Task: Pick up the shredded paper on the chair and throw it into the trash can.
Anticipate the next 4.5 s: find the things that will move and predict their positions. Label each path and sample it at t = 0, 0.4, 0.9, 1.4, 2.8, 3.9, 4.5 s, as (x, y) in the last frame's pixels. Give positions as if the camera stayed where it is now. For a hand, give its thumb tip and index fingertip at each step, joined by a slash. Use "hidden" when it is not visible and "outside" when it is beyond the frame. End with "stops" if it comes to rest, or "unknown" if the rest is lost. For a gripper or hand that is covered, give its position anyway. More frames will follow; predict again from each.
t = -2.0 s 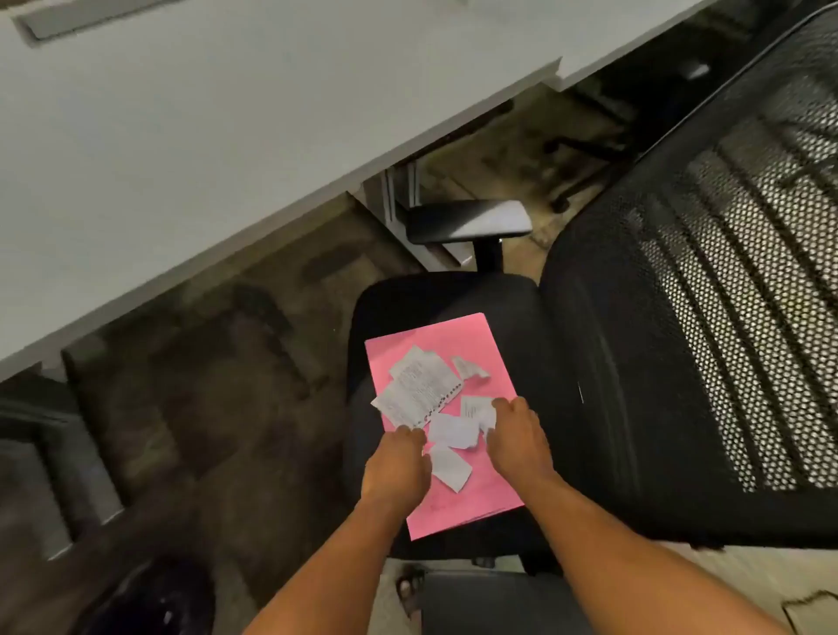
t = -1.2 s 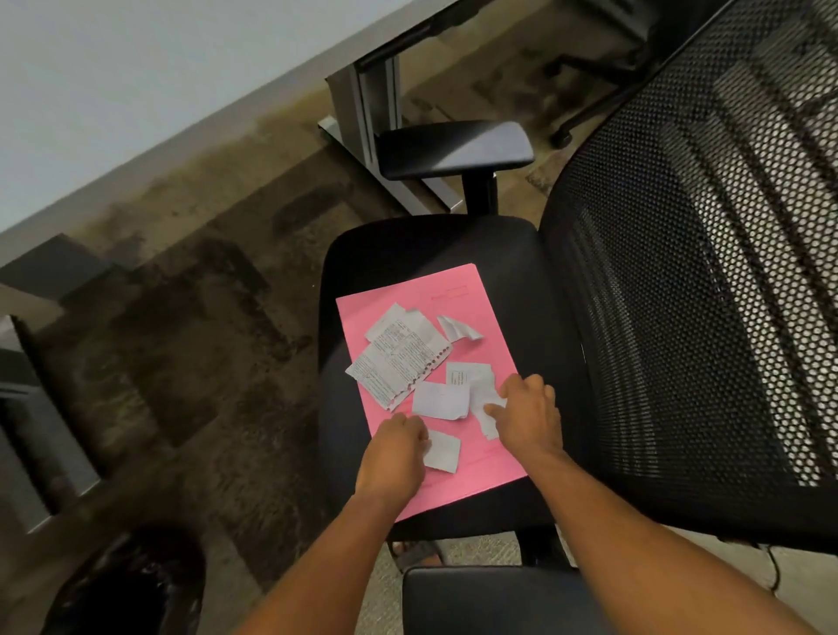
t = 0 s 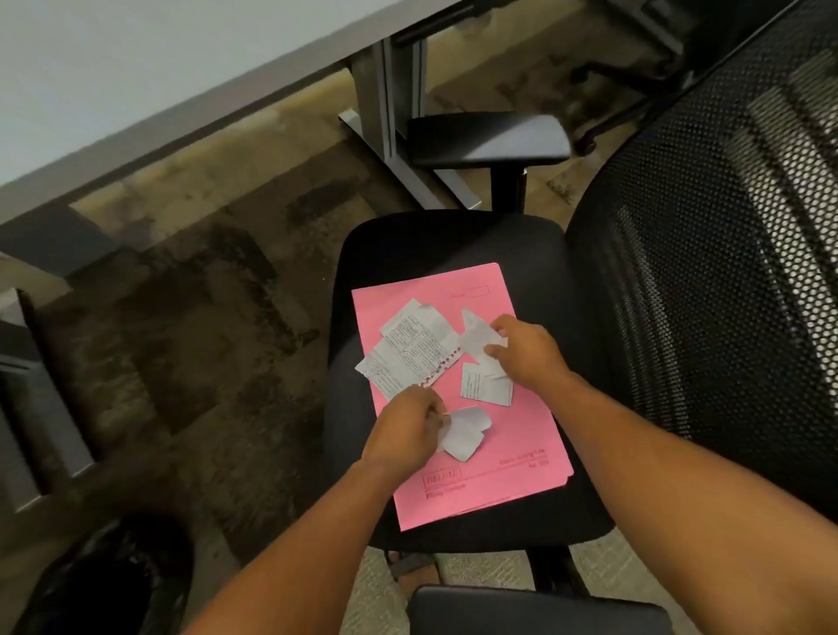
small blank white paper scraps: (463, 432) (436, 411) (380, 410) (148, 497) outside hidden hidden
crumpled white paper scraps: (481, 340) (477, 336) (455, 334) (208, 423) (96, 633) hidden hidden
left hand: (442, 410)/(443, 416) (414, 403)/(413, 408) (360, 410)/(358, 416) (137, 507)/(143, 513) outside (253, 422)/(253, 413) (403, 355)/(382, 329)
right hand: (489, 347)/(494, 328) (489, 345)/(495, 345) (468, 331)/(473, 338) (235, 408)/(252, 416) (82, 609)/(107, 589) (298, 394)/(320, 383) (475, 390)/(483, 359)

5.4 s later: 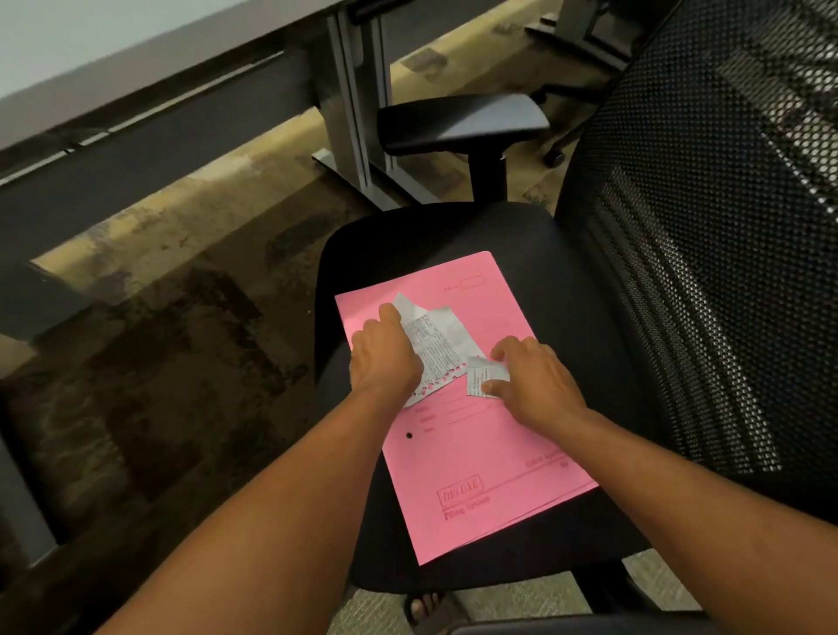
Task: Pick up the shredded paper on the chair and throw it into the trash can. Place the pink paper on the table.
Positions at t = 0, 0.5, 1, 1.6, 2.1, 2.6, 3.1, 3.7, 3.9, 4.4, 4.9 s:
large torn printed paper pieces: (436, 346) (366, 335) (205, 439) outside outside outside outside outside outside hidden hidden
small printed paper scrap: (486, 377) (454, 369) (241, 430) outside outside hidden hidden hidden hidden hidden hidden
left hand: (407, 351)/(394, 315) (337, 341)/(340, 337) (158, 462)/(160, 465) outside outside outside outside (145, 456)/(144, 452) (247, 407)/(238, 398) (384, 420)/(350, 406) (361, 422)/(362, 421)
right hand: (484, 382)/(495, 352) (461, 349)/(472, 351) (277, 401)/(283, 402) outside outside outside outside/(7, 620) (221, 402)/(209, 395) (327, 355)/(313, 346) (520, 364)/(532, 337) (531, 369)/(522, 378)

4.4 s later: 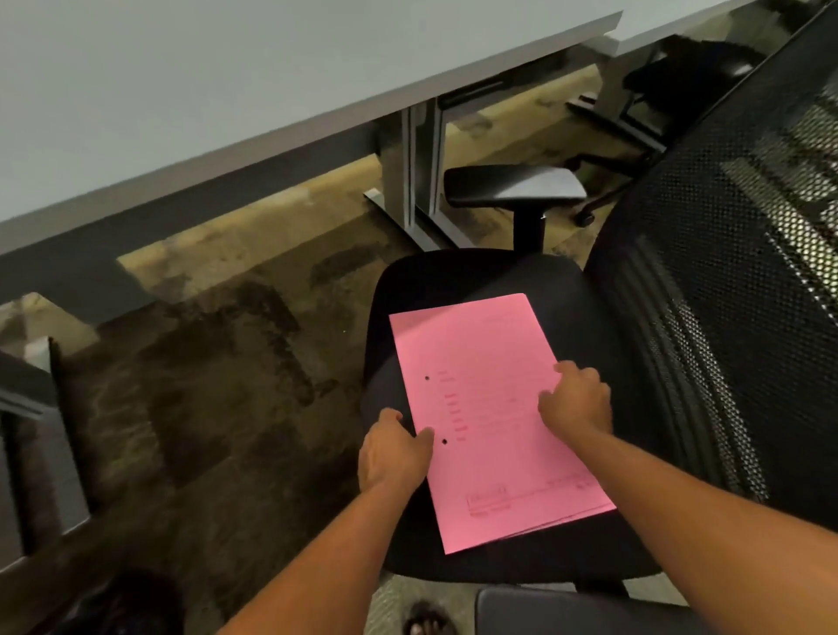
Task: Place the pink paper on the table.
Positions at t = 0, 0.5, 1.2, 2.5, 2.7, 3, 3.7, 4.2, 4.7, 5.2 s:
pink paper folder: (492, 416) (484, 414) (407, 286) (140, 29) outside outside outside outside outside outside
left hand: (425, 424)/(395, 410) (406, 423)/(407, 423) (296, 300)/(306, 302) outside outside outside outside outside outside outside
right hand: (546, 393)/(558, 371) (555, 398)/(546, 406) (501, 255)/(489, 256) outside/(321, 7) outside outside outside outside outside outside

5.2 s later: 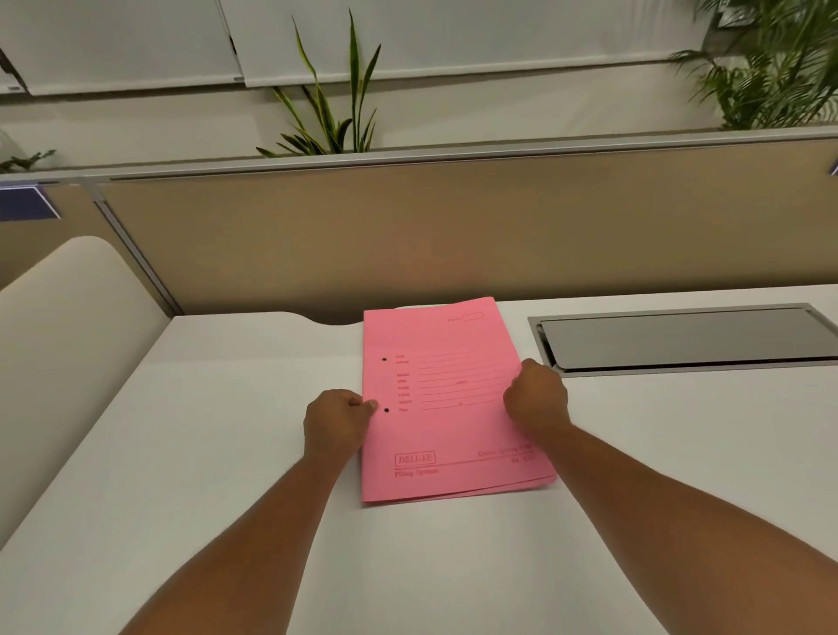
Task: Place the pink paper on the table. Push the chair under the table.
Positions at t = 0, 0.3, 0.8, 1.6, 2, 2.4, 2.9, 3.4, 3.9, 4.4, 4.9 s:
left hand: (373, 400)/(368, 411) (375, 393)/(369, 402) (371, 395)/(363, 407) (383, 550)/(388, 536) outside unknown
right hand: (520, 385)/(519, 383) (519, 385)/(523, 378) (524, 386)/(527, 380) (513, 519)/(501, 503) outside unknown

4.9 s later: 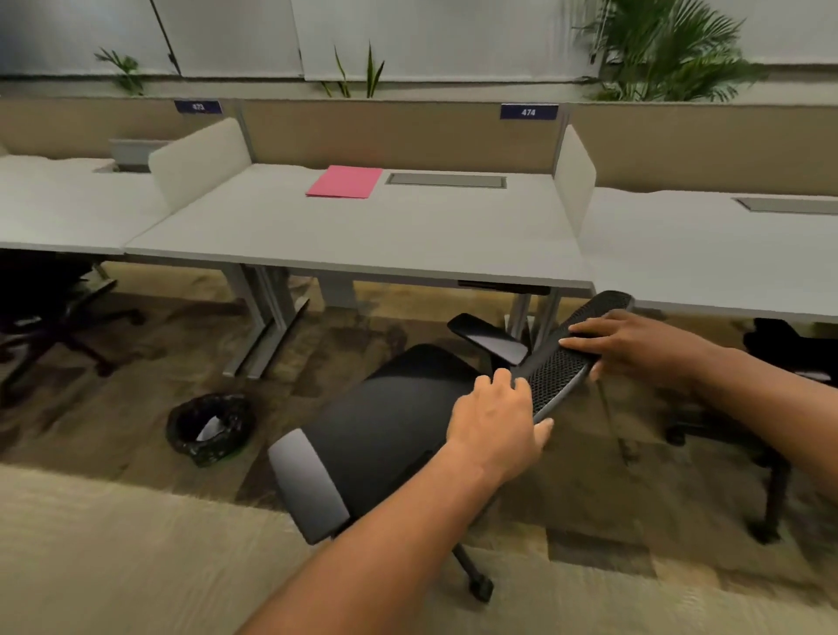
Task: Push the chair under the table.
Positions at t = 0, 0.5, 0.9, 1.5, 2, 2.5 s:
black mesh office chair: (452, 439) (422, 436) (380, 394) (322, 335) (315, 298) (323, 272)
left hand: (551, 418)/(520, 390) (486, 395)/(468, 363) (393, 354)/(388, 324) (311, 292)/(317, 270) (295, 255)/(302, 241) (294, 233)/(301, 221)
right hand: (589, 369)/(558, 337) (539, 368)/(525, 335) (452, 334)/(456, 317) (374, 288)/(382, 273) (343, 253)/(359, 245) (337, 233)/(352, 228)

